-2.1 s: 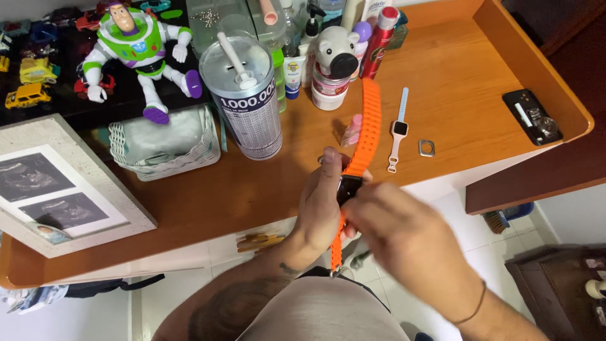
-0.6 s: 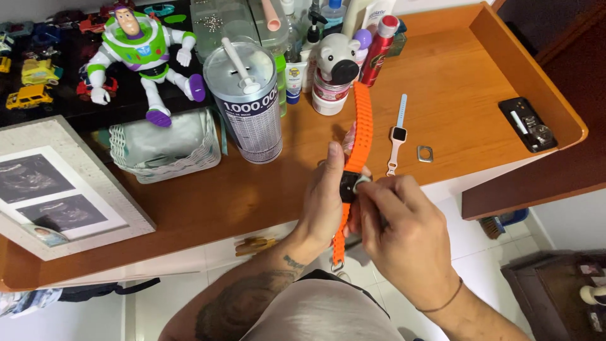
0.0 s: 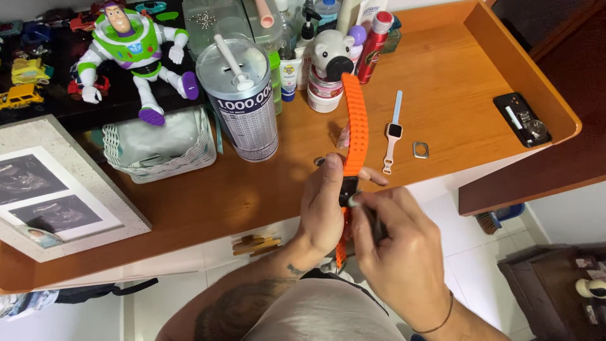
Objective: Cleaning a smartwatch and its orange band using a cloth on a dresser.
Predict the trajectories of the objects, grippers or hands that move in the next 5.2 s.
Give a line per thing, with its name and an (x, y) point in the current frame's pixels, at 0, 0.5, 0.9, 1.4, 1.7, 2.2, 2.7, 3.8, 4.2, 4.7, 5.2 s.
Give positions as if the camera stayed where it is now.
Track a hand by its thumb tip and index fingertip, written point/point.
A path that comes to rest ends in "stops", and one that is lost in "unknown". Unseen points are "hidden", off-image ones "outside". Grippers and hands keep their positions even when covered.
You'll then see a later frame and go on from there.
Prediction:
smartwatch with orange band: (348, 190) (347, 195) (348, 200) (351, 205) (351, 207) (350, 195) (310, 184) (406, 206) (404, 197) (400, 181) (374, 190)
pale green cloth: (371, 223) (383, 237) (393, 234) (401, 233) (401, 233) (399, 227) (352, 216) (308, 186) stops
silver watch back cover: (420, 150) (420, 150) (420, 150) (420, 150) (420, 150) (420, 150) (420, 150) (427, 154) (440, 155) (428, 182) (376, 188)
left hand: (330, 156)/(371, 180) (317, 151)/(372, 180) (311, 153)/(370, 183) (319, 153)/(379, 191) (320, 150)/(382, 183) (372, 196)/(381, 182) (326, 200)/(330, 164) (418, 188)/(421, 198) (390, 165)/(416, 187) (414, 183)/(415, 172) (387, 198)/(394, 176)
right hand: (356, 214)/(359, 199) (404, 197)/(392, 187) (417, 198)/(404, 190) (425, 205)/(415, 195) (423, 211)/(417, 199) (421, 205)/(418, 191) (371, 170)/(366, 163) (429, 161)/(436, 146) (439, 166)/(438, 159) (406, 200)/(406, 169) (376, 208)/(385, 178)

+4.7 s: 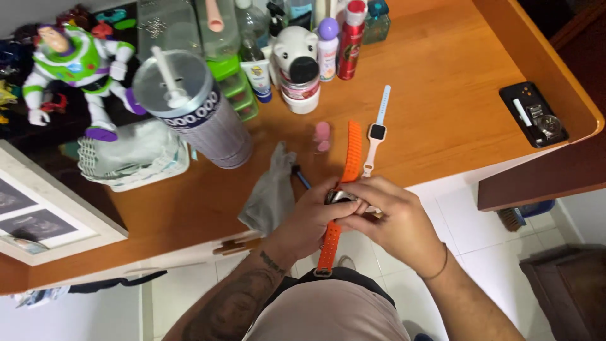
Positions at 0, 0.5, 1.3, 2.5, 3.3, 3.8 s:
smartwatch with orange band: (341, 200) (302, 213) (301, 225) (314, 230) (314, 207) (315, 212)
silver watch back cover: (365, 206) (295, 212) (294, 231) (302, 238) (303, 211) (306, 215)
left hand: (354, 203)/(361, 188) (320, 220)/(333, 194) (309, 238)/(319, 188) (301, 249)/(314, 239) (308, 223)/(315, 204) (312, 225)/(316, 203)
right hand: (340, 224)/(340, 189) (298, 235)/(304, 204) (335, 222)/(342, 204) (334, 238)/(336, 216) (323, 222)/(337, 206) (326, 223)/(339, 212)

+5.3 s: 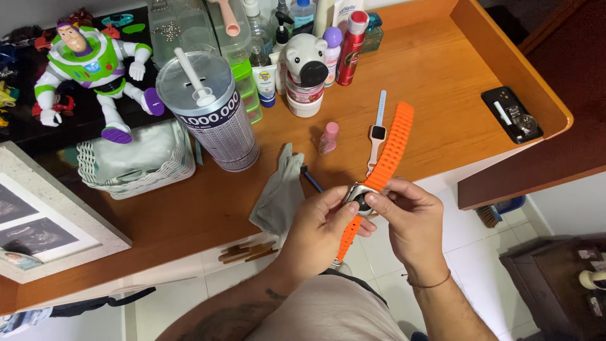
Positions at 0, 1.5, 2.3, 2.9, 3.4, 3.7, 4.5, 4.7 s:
smartwatch with orange band: (362, 199) (355, 226) (344, 218) (349, 220) (350, 222) (350, 215) stops
silver watch back cover: (362, 199) (355, 228) (347, 218) (351, 220) (352, 223) (352, 215) hidden hidden
left hand: (355, 203)/(369, 200) (347, 178)/(385, 206) (335, 176)/(362, 204) (341, 175)/(367, 209) (347, 176)/(367, 213) (339, 173)/(368, 209) (340, 172)/(371, 196) (341, 176)/(368, 200)
right hand: (373, 198)/(377, 184) (351, 218)/(353, 206) (345, 233)/(352, 204) (344, 237)/(353, 205) (345, 235)/(351, 210) (349, 236)/(363, 202) (337, 236)/(344, 205) (343, 230)/(356, 202)

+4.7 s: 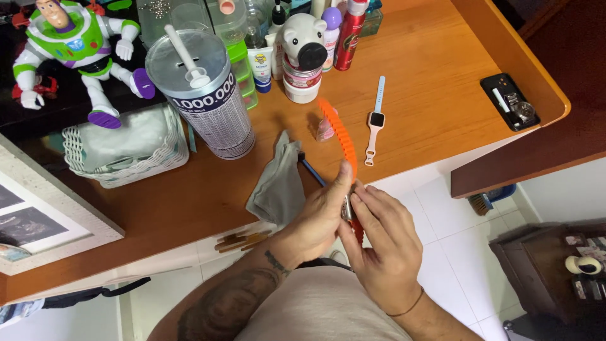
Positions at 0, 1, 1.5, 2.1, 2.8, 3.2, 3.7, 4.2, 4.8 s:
smartwatch with orange band: (347, 207) (363, 217) (360, 220) (362, 226) (349, 196) (362, 178) (414, 146) (429, 150) (436, 106)
left hand: (339, 167)/(366, 191) (356, 225)/(353, 203) (355, 227)/(353, 206) (368, 243)/(365, 222) (332, 176)/(334, 173) (345, 164)/(343, 160) (367, 145)/(366, 142) (398, 170)/(393, 169) (447, 135)/(438, 136)
right hand: (341, 222)/(354, 194) (370, 225)/(380, 210) (368, 222)/(378, 207) (366, 228)/(375, 212) (373, 204)/(368, 193) (397, 176)/(399, 172) (458, 138)/(462, 130) (451, 108)/(447, 113) (443, 83)/(446, 76)

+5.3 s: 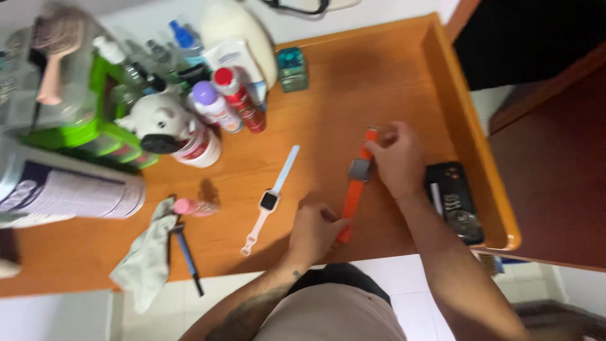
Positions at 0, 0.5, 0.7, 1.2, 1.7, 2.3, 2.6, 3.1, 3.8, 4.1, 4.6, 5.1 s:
smartwatch with orange band: (359, 170) (377, 191) stops
left hand: (347, 219)/(339, 224) (312, 231)/(310, 223) (320, 288)/(325, 274) outside outside outside outside outside outside outside outside outside
right hand: (367, 147)/(382, 135) (319, 239)/(327, 221) (331, 297)/(341, 283) outside outside outside outside outside outside outside outside outside

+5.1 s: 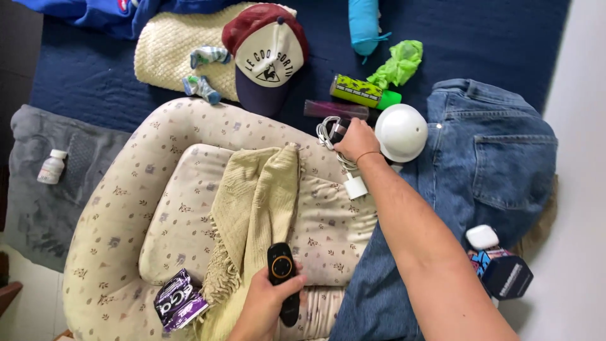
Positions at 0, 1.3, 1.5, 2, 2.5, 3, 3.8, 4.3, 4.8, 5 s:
black remote control: (284, 282) outside outside outside outside outside outside outside outside outside
black wallet with metal clip: (342, 131) outside outside outside outside outside outside outside stops
left hand: (303, 278)/(299, 268) outside outside outside outside outside outside outside outside outside
right hand: (334, 142)/(350, 120) outside outside outside outside outside outside outside outside outside

